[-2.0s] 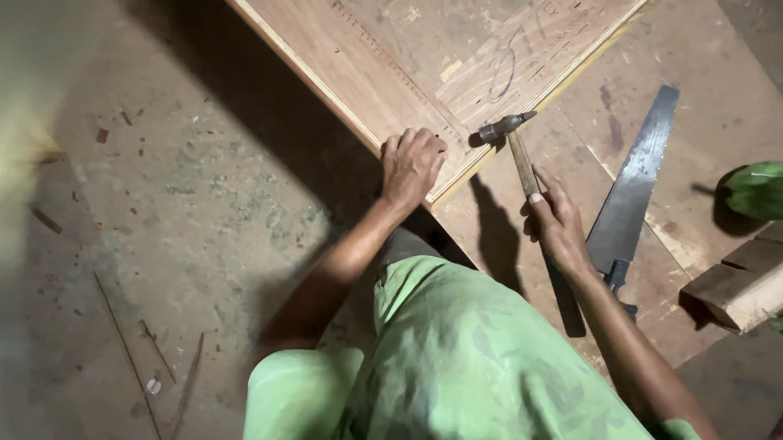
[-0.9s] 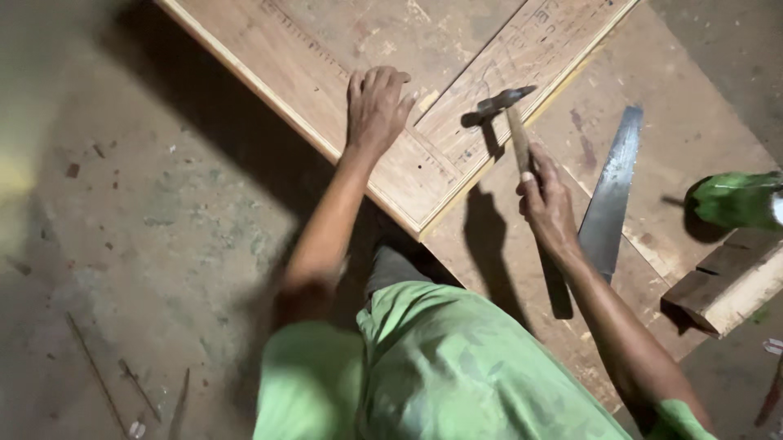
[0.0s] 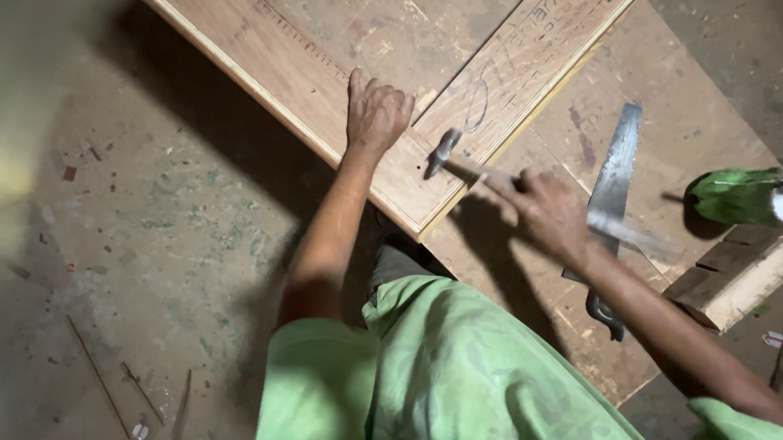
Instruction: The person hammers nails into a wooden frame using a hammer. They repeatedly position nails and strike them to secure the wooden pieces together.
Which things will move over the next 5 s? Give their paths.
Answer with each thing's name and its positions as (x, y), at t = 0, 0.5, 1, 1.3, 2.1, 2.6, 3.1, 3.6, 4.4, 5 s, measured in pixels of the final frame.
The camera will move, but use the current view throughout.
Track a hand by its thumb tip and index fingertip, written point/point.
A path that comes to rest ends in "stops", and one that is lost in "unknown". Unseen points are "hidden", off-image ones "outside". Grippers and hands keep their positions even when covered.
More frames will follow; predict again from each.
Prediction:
hammer with wooden handle: (520, 196) (510, 214) (547, 201) (544, 217) (522, 274) (545, 251) (570, 242) (585, 246) (541, 283) (563, 257)
left hand: (411, 94)/(399, 107) (419, 108)/(408, 118) (443, 165)/(424, 154) (448, 173)/(433, 168) (461, 188)/(447, 185) (464, 187)/(449, 187) (470, 197)/(456, 194) (473, 204)/(459, 202) (477, 208)/(462, 207) (471, 198)/(457, 197)
right hand: (505, 230)/(484, 194) (502, 231)/(492, 191) (549, 193)/(551, 166) (543, 213)/(537, 185) (523, 277)/(493, 263) (541, 258)/(519, 235) (571, 238)/(573, 212) (579, 231)/(576, 211) (534, 284)/(516, 265) (564, 242)/(562, 222)

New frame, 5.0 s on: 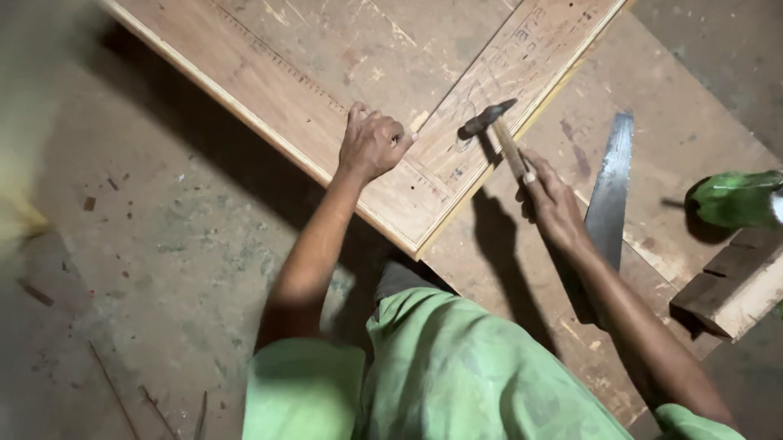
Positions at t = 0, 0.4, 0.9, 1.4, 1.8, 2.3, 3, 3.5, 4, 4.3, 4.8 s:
hammer with wooden handle: (532, 196) (540, 162) (479, 217) (487, 205) (531, 142) (605, 47) (583, 77) (568, 62) (601, 27) (607, 20) (547, 91)
left hand: (413, 136)/(399, 138) (407, 126)/(394, 128) (402, 120)/(390, 123) (398, 118)/(386, 117) (429, 81)/(421, 65) (457, 37)/(443, 48) (449, 20)/(440, 36) (447, 26)/(441, 35) (452, 10)/(440, 30) stops
right hand: (528, 174)/(527, 151) (526, 154)/(524, 126) (484, 218)/(455, 193) (489, 218)/(465, 176) (522, 146)/(530, 124) (594, 33)/(598, 8) (557, 84)/(522, 62) (563, 60)/(546, 25) (601, 2)/outside outside (538, 94)/(525, 55)

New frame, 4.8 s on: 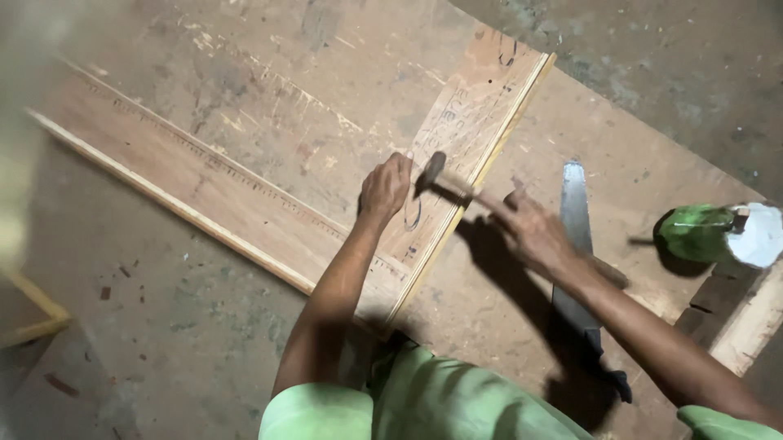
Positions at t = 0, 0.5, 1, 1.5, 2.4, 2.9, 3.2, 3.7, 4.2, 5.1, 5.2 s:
hammer with wooden handle: (508, 220) (575, 147) (565, 141) (558, 100) (592, 94) (611, 102) (629, 89) (617, 94) (570, 159) (581, 144) (607, 104)
left hand: (408, 156)/(404, 166) (404, 154)/(400, 161) (406, 154)/(400, 165) (407, 157)/(401, 167) (418, 159)/(410, 171) (420, 163)/(412, 174) (422, 164)/(415, 174) (425, 168)/(417, 176) stops
right hand: (501, 220)/(481, 193) (545, 148)/(532, 119) (552, 128)/(551, 99) (553, 87)/(558, 57) (572, 101)/(560, 75) (607, 74)/(610, 50) (614, 57)/(606, 55) (608, 72)/(606, 51) (554, 156)/(536, 127) (568, 136)/(551, 110) (588, 102)/(591, 68)

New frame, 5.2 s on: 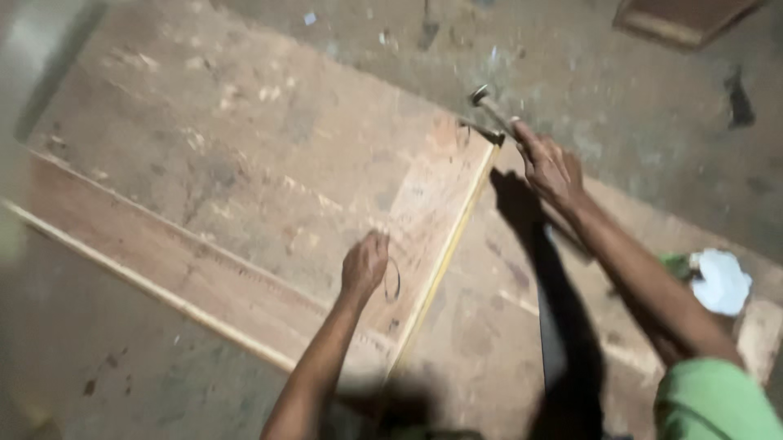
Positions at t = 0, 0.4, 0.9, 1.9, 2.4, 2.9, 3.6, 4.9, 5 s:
hammer with wooden handle: (532, 156) (554, 165) (521, 183) (526, 200) (524, 181) (566, 145) (534, 163) (572, 150) (573, 145)
right hand: (516, 156)/(513, 129) (547, 137)/(544, 122) (513, 172)/(506, 147) (510, 197)/(473, 189) (502, 177)/(481, 153) (544, 112)/(543, 97) (512, 166)/(499, 136) (555, 114)/(545, 103) (553, 121)/(539, 115)

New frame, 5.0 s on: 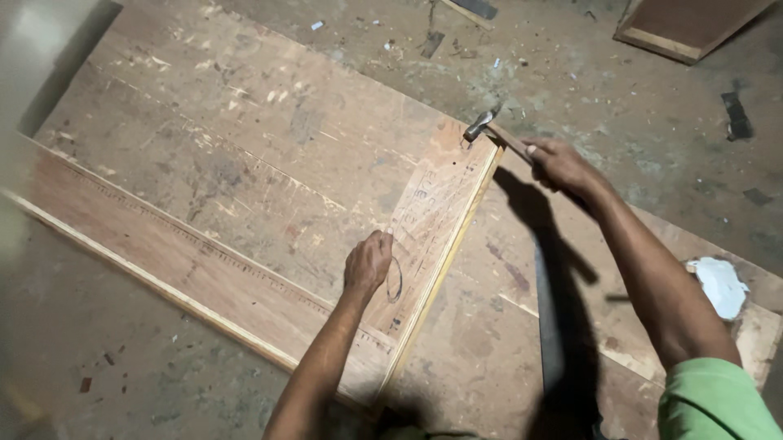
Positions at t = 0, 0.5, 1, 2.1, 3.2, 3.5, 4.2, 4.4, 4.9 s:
hammer with wooden handle: (548, 169) (551, 152) (559, 168) (424, 349) outside outside outside outside outside
left hand: (389, 233)/(383, 242) (387, 233)/(383, 242) (388, 234)/(384, 244) (385, 239)/(378, 221) (66, 353)/(84, 353) (5, 280)/(23, 281) outside outside (28, 2)/(30, 6)
right hand: (531, 148)/(520, 141) (531, 137)/(526, 119) (532, 159)/(524, 155) (415, 355)/(424, 321) outside outside outside outside outside

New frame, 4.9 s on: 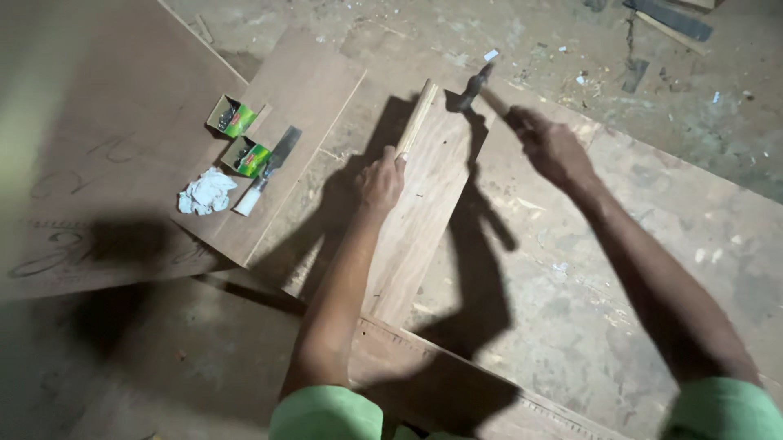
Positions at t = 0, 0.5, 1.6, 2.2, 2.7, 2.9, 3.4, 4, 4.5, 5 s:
hammer with wooden handle: (532, 138) (523, 135) (545, 129) (553, 153) (522, 148) (514, 179) (523, 182) (559, 143) (550, 157) (519, 154)
right hand: (527, 133)/(523, 102) (515, 143)/(508, 111) (535, 134)/(519, 108) (540, 123)/(536, 101) (518, 133)/(509, 111) (492, 180)/(481, 147) (506, 176)/(473, 154) (554, 125)/(555, 94) (545, 129)/(543, 106) (512, 156)/(504, 125)

